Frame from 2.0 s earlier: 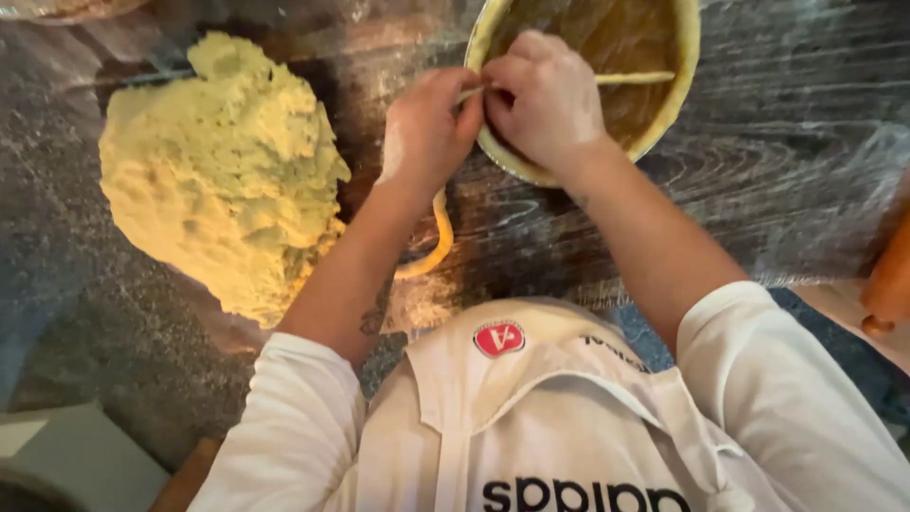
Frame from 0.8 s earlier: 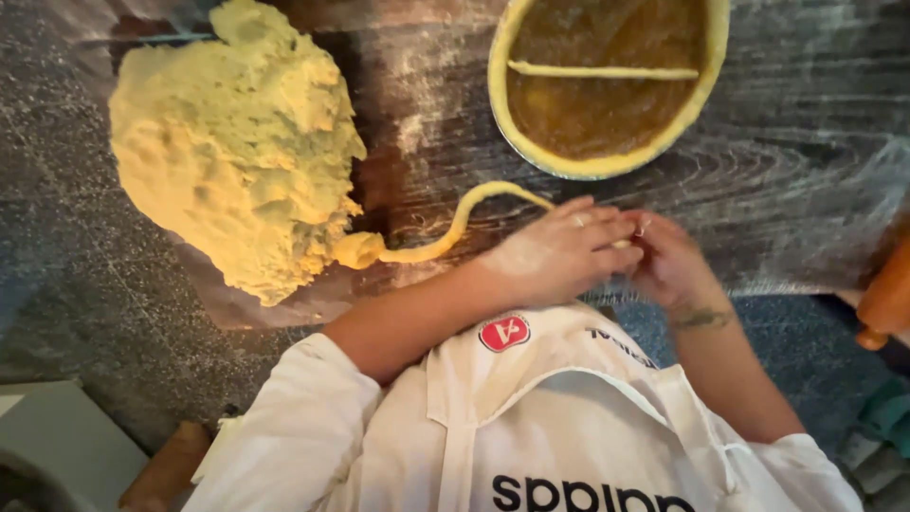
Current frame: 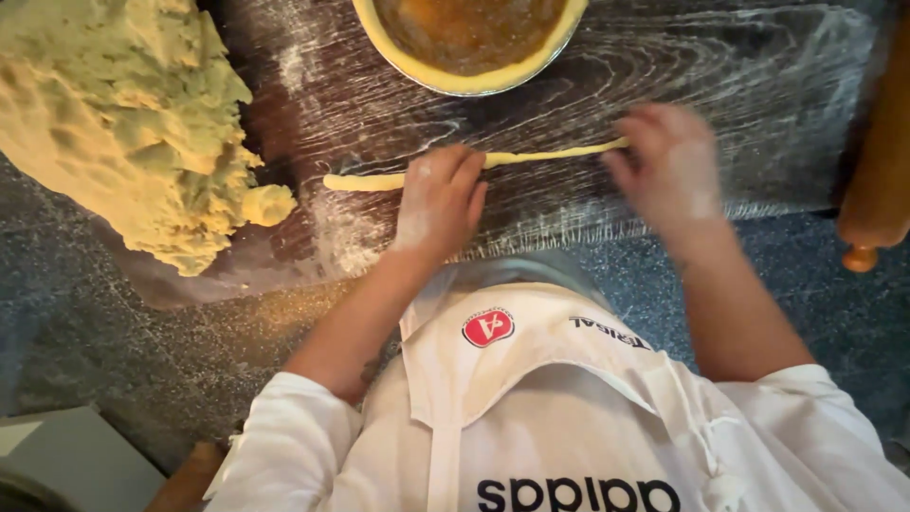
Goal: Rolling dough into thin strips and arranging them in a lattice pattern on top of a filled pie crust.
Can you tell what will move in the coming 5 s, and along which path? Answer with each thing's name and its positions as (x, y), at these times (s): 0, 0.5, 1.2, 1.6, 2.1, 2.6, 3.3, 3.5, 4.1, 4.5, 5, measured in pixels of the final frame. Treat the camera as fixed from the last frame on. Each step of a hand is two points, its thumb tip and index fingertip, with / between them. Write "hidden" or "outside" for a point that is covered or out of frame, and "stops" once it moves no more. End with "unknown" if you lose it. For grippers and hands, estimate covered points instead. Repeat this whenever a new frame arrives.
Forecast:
long rolled dough rope: (486, 161) (405, 183) (468, 183) (479, 163) (482, 166) (487, 195) (496, 165) (498, 198) (497, 211) (510, 206) (502, 204)
left hand: (484, 185)/(484, 156) (490, 167)/(493, 151) (453, 191)/(460, 183) (527, 213)/(499, 152) (503, 198)/(461, 141) (516, 250)/(484, 201) (527, 192)/(488, 134) (527, 258)/(491, 193) (550, 279)/(525, 212) (535, 266)/(505, 206) (516, 262)/(481, 206)
right hand: (609, 158)/(619, 130) (624, 141)/(629, 133) (533, 191)/(534, 181) (505, 198)/(517, 134) (524, 187)/(559, 115) (631, 145)/(641, 112) (509, 189)/(536, 120) (517, 243)/(541, 175) (553, 265)/(577, 203) (570, 264)/(602, 199) (585, 261)/(619, 201)

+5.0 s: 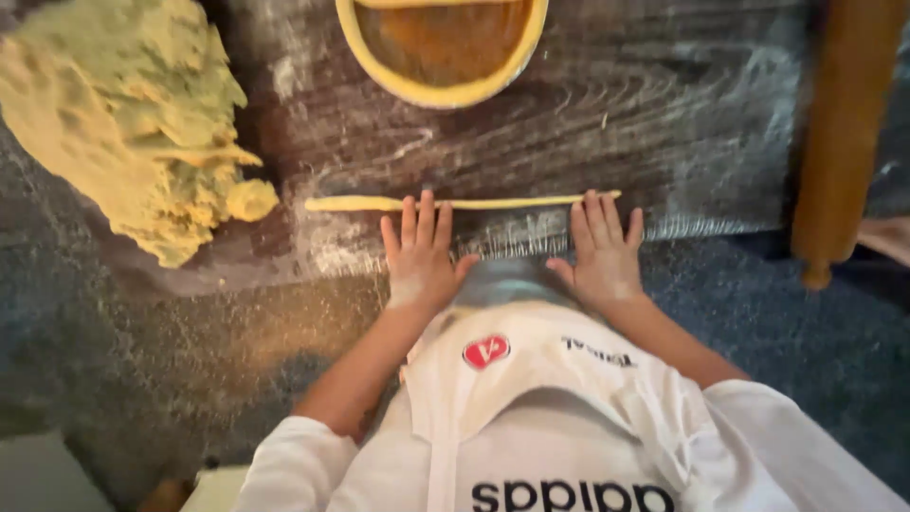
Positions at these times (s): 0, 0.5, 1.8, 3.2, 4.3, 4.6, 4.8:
long rolled dough rope: (466, 205) (463, 196) (450, 175) outside (307, 86) (303, 80) (299, 76)
left hand: (478, 261)/(446, 204) (499, 242)/(474, 181) (522, 227)/(499, 157) outside outside outside outside
right hand: (545, 263)/(576, 206) (546, 235)/(581, 174) (489, 215)/(501, 152) outside outside outside outside

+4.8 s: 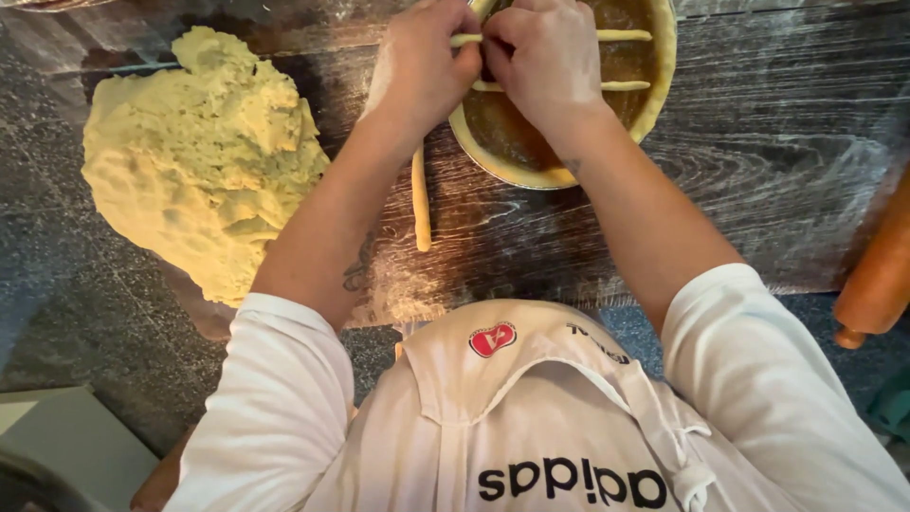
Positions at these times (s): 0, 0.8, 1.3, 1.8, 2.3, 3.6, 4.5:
long rolled dough rope: (421, 192) (515, 225) (534, 235) (528, 225) (529, 238) (529, 245) (417, 150)
thin dough strip: (600, 36) hidden hidden hidden hidden hidden (524, 37)
left hand: (463, 48)/(471, 46) (587, 268)/(607, 244) (476, 247)/(486, 235) (537, 254)/(512, 202) (572, 281)/(546, 223) (544, 276)/(537, 243) (492, 14)/(489, 8)
right hand: (492, 37)/(493, 39) (643, 241)/(649, 223) (622, 234)/(631, 232) (578, 251)/(619, 190) (566, 266)/(602, 213) (633, 248)/(645, 242) (630, 3)/(626, 15)

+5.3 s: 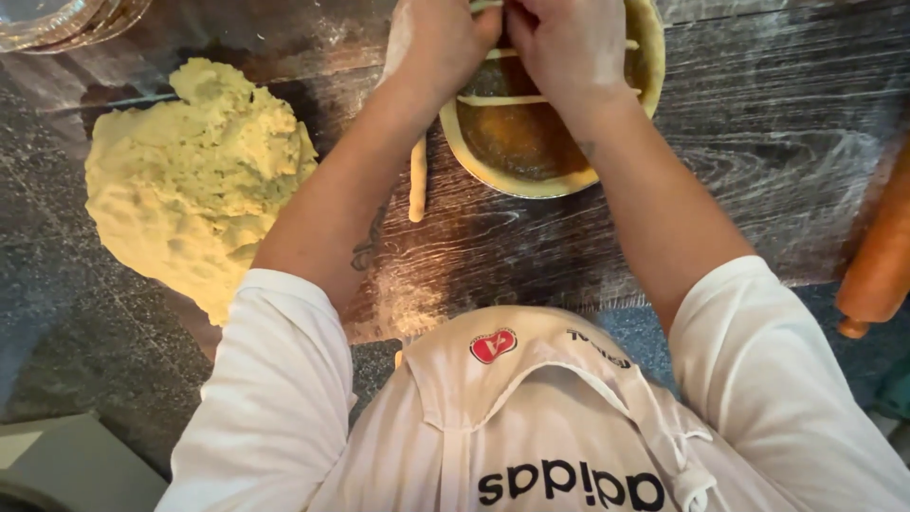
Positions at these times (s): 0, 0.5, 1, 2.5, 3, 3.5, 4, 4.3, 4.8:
long rolled dough rope: (418, 174) (492, 218) (563, 301) (592, 282) (575, 290) (583, 280) (574, 287) (583, 299) (583, 295)
left hand: (496, 10)/(475, 10) (530, 234)/(523, 213) (403, 267)/(401, 259) (617, 322)/(589, 266) (629, 373)/(614, 303) (616, 327)/(603, 270) (626, 344)/(620, 285) (615, 350)/(610, 296) (604, 351)/(584, 294)
right hand: (521, 7)/(517, 12) (475, 215)/(453, 184) (557, 322)/(546, 315) (590, 304)/(628, 247) (579, 332)/(596, 284) (583, 302)/(606, 253) (600, 315)/(628, 271) (612, 328)/(645, 281) (612, 327)/(647, 275)

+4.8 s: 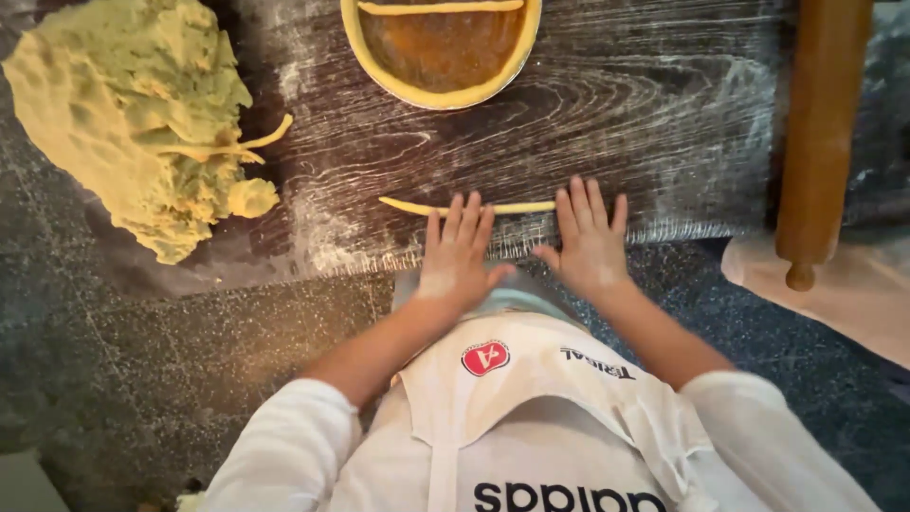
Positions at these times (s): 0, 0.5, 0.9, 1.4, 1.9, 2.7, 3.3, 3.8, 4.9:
long rolled dough rope: (495, 209) (483, 199) (479, 186) (490, 182) (484, 151) (491, 191) (503, 166) (493, 199) (350, 30)
left hand: (518, 271)/(493, 203) (537, 252)/(519, 184) (534, 216)/(509, 159) (509, 207)/(478, 146) (553, 203)/(533, 137) (540, 270)/(524, 204) (525, 210)/(501, 143) (519, 248)/(513, 199) (353, 43)/(355, 32)
right hand: (529, 250)/(559, 189) (507, 238)/(517, 181) (513, 210)/(535, 150) (543, 190)/(584, 136) (529, 184)/(558, 125) (535, 246)/(562, 191) (564, 180)/(612, 122) (605, 200)/(616, 180) (473, 34)/(475, 25)

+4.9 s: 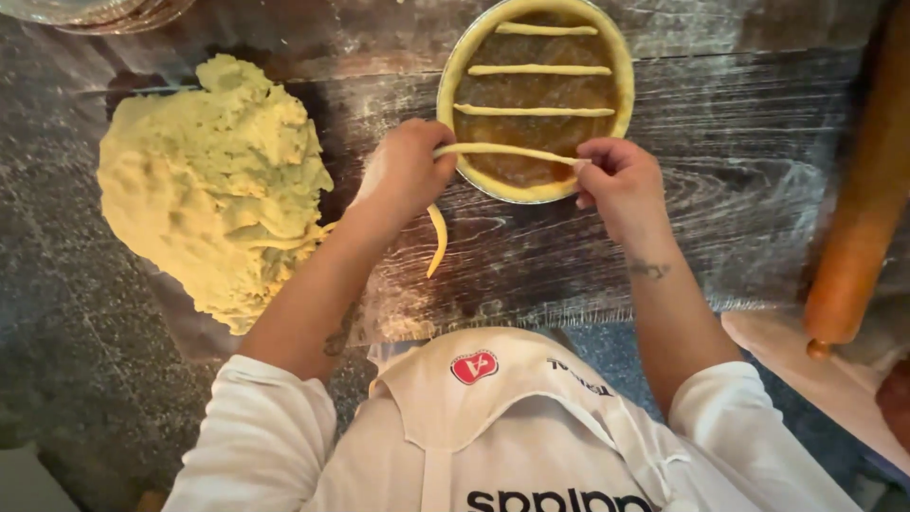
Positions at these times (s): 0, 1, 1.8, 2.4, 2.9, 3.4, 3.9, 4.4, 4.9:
long rolled dough rope: (455, 148) (434, 232) (434, 228) (449, 210) (547, 257) (558, 268) (537, 267) (543, 291) (490, 183)
thin dough strip: (519, 151) (522, 147) (558, 146) (524, 145) stops
left hand: (457, 160)/(455, 146) (462, 152)/(463, 140) (444, 155)/(444, 146) (511, 247)/(518, 229) (548, 272)/(556, 245) (576, 321)/(565, 264) (583, 322)/(566, 262) (594, 308)/(606, 272) (478, 191)/(479, 175)
right hand: (579, 167)/(580, 155) (586, 153)/(594, 143) (462, 146)/(466, 138) (515, 234)/(509, 226) (623, 262)/(634, 246) (568, 309)/(600, 260) (554, 306)/(570, 259) (621, 287)/(620, 278) (568, 193)/(568, 189)

